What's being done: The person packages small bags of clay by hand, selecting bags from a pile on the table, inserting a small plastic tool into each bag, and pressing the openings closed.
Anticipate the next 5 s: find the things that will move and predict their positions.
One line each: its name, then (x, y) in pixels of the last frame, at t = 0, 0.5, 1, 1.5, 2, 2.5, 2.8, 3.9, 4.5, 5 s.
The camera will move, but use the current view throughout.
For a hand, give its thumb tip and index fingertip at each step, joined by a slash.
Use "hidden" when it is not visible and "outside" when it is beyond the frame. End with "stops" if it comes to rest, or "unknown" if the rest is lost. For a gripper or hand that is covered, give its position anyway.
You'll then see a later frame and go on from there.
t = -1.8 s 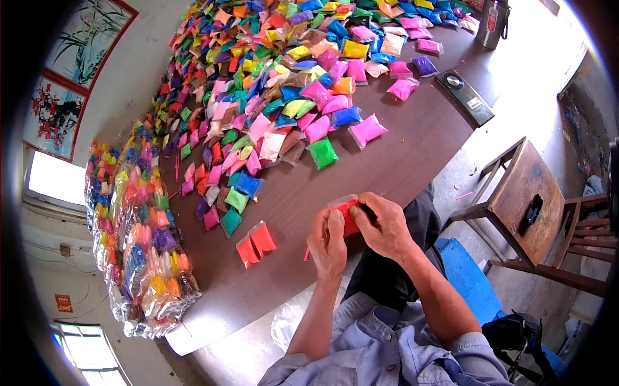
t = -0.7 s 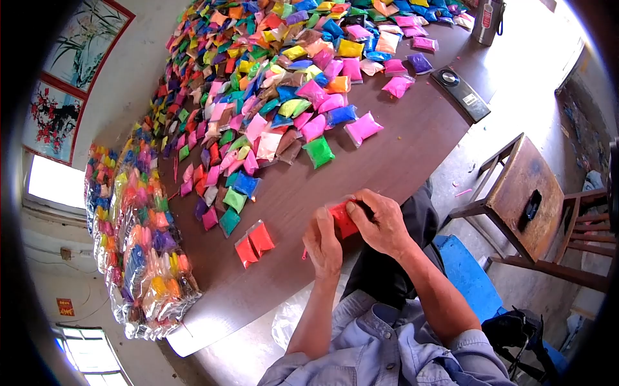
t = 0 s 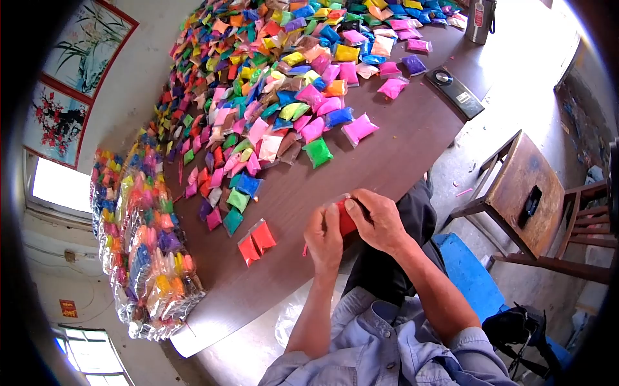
red clay bag: (345, 217) (354, 216) (358, 215) (355, 215) (357, 218) (359, 218) (354, 217) (357, 222) stops
pink plastic tool: (305, 250) (314, 223) (318, 225) (332, 219) (347, 211) (356, 209) (347, 205) (335, 221) (342, 218) (345, 225)
left hand: (331, 207)/(334, 216) (310, 233)/(303, 231) (311, 235)/(306, 235) (345, 228)/(344, 220) (341, 216)/(341, 210) (346, 213)/(344, 211) (338, 210)/(337, 207) (329, 232)/(327, 230) (333, 224)/(331, 224) (339, 232)/(338, 231)
right hand: (351, 204)/(351, 201) (361, 215)/(366, 201) (368, 237)/(366, 227) (370, 239)/(361, 226) (370, 241)/(361, 228) (371, 241)/(361, 229) (371, 241)/(361, 228) (370, 229)/(373, 223) stops

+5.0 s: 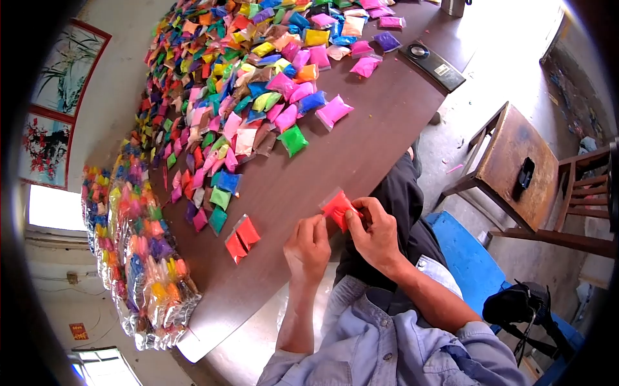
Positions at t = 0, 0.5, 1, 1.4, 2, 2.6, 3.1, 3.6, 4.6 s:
red clay bag: (338, 208) (340, 212) (338, 212) (337, 213) (329, 221) (324, 222) (324, 221) (321, 224) (319, 224)
pink plastic tool: (326, 212) (328, 192) (323, 201) (325, 209) (324, 218) (312, 214) (315, 224) (307, 228) (305, 227)
left hand: (321, 220)/(319, 219) (320, 197)/(319, 197) (314, 210)/(313, 210) (317, 220)/(315, 220) (318, 227)/(315, 226) (306, 225)/(304, 225) (310, 236)/(307, 236) (304, 239)/(302, 239) (303, 238)/(301, 240)
right hand: (349, 213)/(356, 206) (350, 215)/(356, 207) (348, 221)/(349, 210) (345, 221)/(348, 210) (338, 241)/(336, 226) (336, 234)/(333, 218) (331, 233)/(333, 216) (334, 229)/(334, 218) (331, 241)/(332, 223)

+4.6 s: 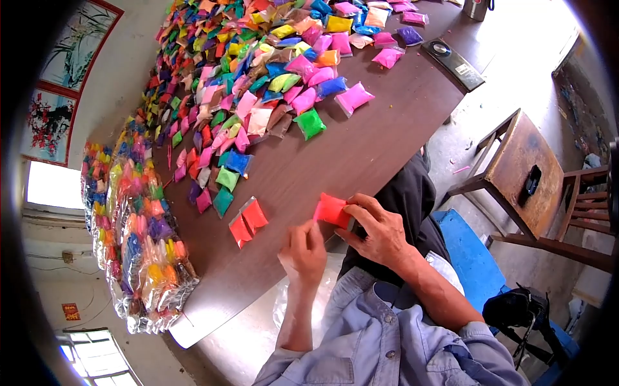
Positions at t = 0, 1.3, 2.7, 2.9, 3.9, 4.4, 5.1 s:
red clay bag: (333, 210) (334, 215) (390, 181) (342, 209) (278, 203) (275, 199) (270, 199)
pink plastic tool: (317, 213) (319, 201) (295, 216) (226, 228) (210, 243) (209, 243) (189, 213)
left hand: (315, 224)/(313, 226) (311, 210)/(309, 209) (290, 228)/(288, 226) (228, 241)/(228, 240) (210, 251)/(212, 249) (209, 250)/(211, 249) (189, 220)/(192, 219)
right hand: (344, 229)/(347, 210) (351, 230)/(346, 218) (405, 193)/(405, 183) (358, 210)/(352, 204) (283, 201)/(266, 198) (276, 210)/(263, 203) (275, 206)/(260, 195)

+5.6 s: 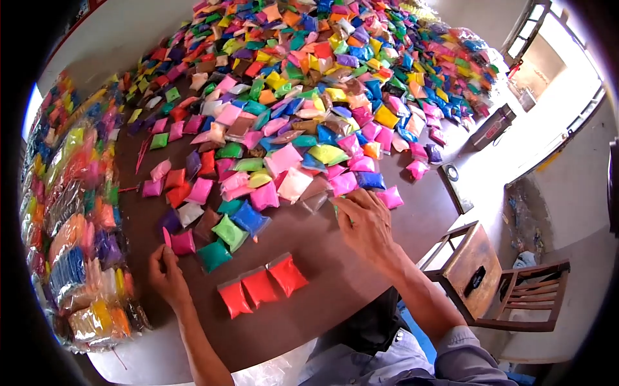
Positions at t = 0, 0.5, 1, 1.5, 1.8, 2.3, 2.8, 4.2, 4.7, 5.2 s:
pink plastic tool: (167, 238) (169, 240) (171, 239) (171, 238) (171, 239) (165, 239) (194, 293) hidden (408, 262) (410, 264)
red clay bag: hidden hidden hidden (310, 137) (350, 120) (359, 243) (349, 288) (401, 280) stops
left hand: (164, 248)/(166, 245) (166, 249)/(167, 246) (167, 248)/(168, 245) (168, 247)/(170, 245) (168, 247)/(169, 245) (163, 248)/(165, 247) (189, 302)/(188, 301) (399, 277)/(403, 273) (400, 266)/(403, 263) (403, 270)/(403, 267)
right hand: (344, 208)/(338, 201) (321, 176)/(308, 163) (319, 174)/(308, 162) (327, 139)/(328, 133) (361, 129)/(362, 123) (373, 245)/(365, 249) (365, 289)/(359, 289) (411, 284)/(406, 279) (412, 284)/(410, 279) (414, 286)/(412, 280)

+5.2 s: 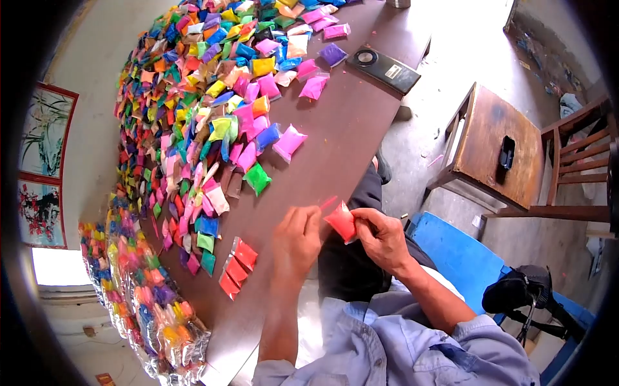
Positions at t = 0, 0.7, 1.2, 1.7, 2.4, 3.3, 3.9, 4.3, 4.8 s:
pink plastic tool: (327, 203) (312, 219) (289, 240) (302, 232) (296, 230) (309, 230) (306, 234) (301, 241) (298, 248)
red clay bag: (341, 222) (341, 225) (302, 251) (318, 238) (320, 238) (322, 243) (321, 237) stops
left hand: (317, 214)/(316, 211) (308, 228)/(305, 227) (288, 252)/(288, 250) (305, 240)/(302, 239) (293, 239)/(291, 239) (306, 239)/(303, 243) (308, 243)/(307, 246) stops
right hand: (359, 221)/(355, 214) (357, 222)/(348, 219) (315, 256)/(308, 256) (325, 246)/(328, 257) (330, 239)/(332, 257) (328, 248)/(332, 253) (331, 237)/(332, 256) (332, 235)/(332, 254) (336, 228)/(335, 250)

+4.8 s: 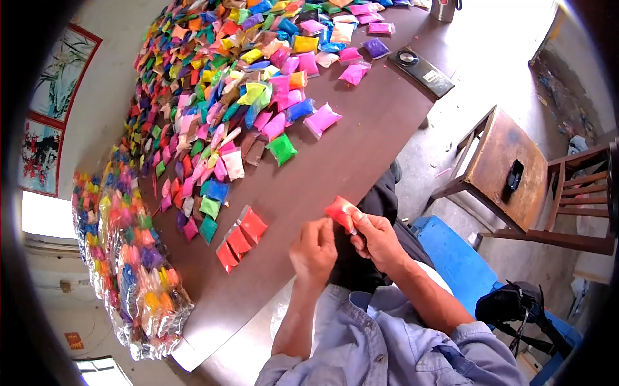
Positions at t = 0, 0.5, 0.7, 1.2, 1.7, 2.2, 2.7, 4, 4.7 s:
pink plastic tool: (324, 220) (321, 225) (310, 234) (286, 253) (266, 268) (225, 285) (225, 296) stops
red clay bag: (341, 212) (344, 212) (344, 214) (345, 214) (318, 241) (292, 273) (281, 261) (277, 211) (308, 163)
left hand: (329, 221)/(326, 224) (316, 235)/(311, 237) (339, 229)/(336, 230) (327, 219)/(326, 222) (258, 279)/(257, 280) (237, 296)/(224, 290) (290, 265)/(283, 255) (275, 221)/(280, 232) (308, 172)/(309, 183)
right hand: (357, 210)/(352, 232) (360, 208)/(352, 230) (359, 211)/(351, 229) (361, 211)/(354, 230) (327, 247)/(339, 255) (304, 276)/(312, 271) (287, 258)/(284, 248) (283, 213)/(293, 213) (314, 159)/(318, 162)

